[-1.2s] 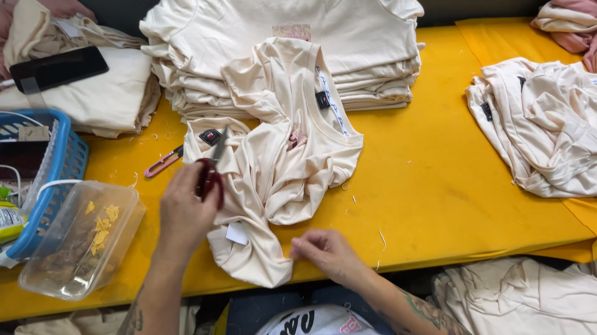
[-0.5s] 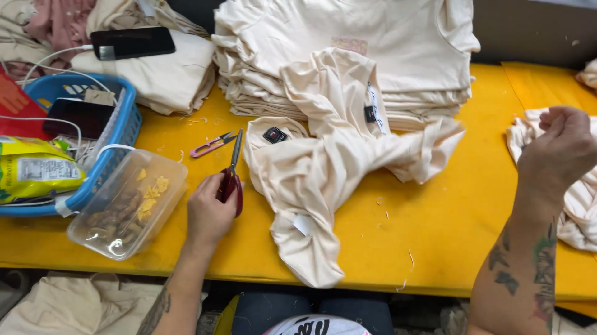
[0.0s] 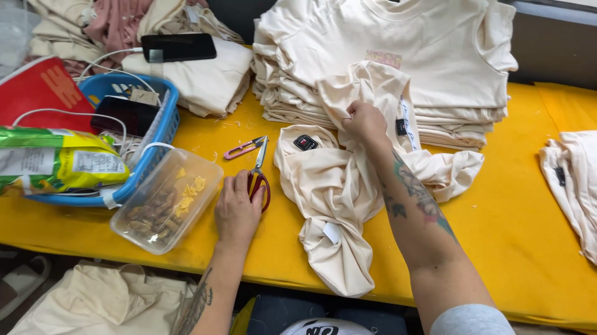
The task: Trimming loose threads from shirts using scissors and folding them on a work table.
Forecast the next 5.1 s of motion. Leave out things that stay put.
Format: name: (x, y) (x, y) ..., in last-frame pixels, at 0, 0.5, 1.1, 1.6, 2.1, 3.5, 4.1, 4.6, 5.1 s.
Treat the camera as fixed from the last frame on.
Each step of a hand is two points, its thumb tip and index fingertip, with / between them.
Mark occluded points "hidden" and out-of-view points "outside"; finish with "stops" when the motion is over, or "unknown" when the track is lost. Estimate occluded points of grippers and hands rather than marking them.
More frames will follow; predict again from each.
red-handled scissors: (257, 172) (284, 180) (284, 180) (284, 180) (284, 180) (332, 169) (337, 170) stops
crumpled cream T-shirt: (350, 167) (369, 178) (373, 179) (364, 179) (355, 178) (355, 185) stops
left hand: (261, 189)/(247, 175) (364, 164)/(361, 151) (315, 124)/(337, 134) (317, 151)/(340, 152) (304, 175)/(298, 158) (300, 188)/(309, 163) (303, 189)/(312, 167) (304, 190)/(311, 170) (305, 184)/(314, 161)
right hand: (342, 122)/(347, 115) (398, 150)/(397, 142) (417, 145)/(406, 147) (399, 147)/(402, 128) (382, 153)/(394, 140) (358, 164)/(358, 153) (357, 164)/(357, 153) (364, 160)/(363, 151) (365, 158)/(367, 148)

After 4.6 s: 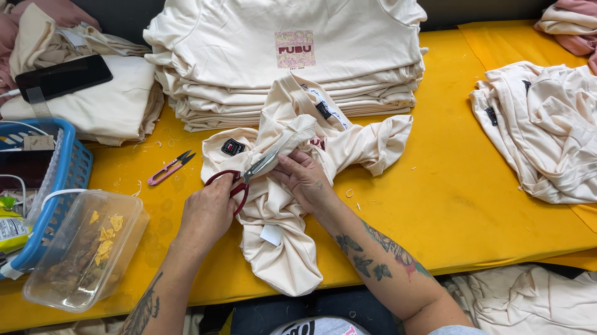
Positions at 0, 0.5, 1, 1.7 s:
left hand: (227, 203)/(231, 180) (230, 196)/(233, 170) (235, 194)/(238, 168) (236, 191)/(238, 176)
right hand: (280, 157)/(278, 148) (282, 154)/(282, 142) (280, 156)/(280, 143) (296, 145)/(293, 133)

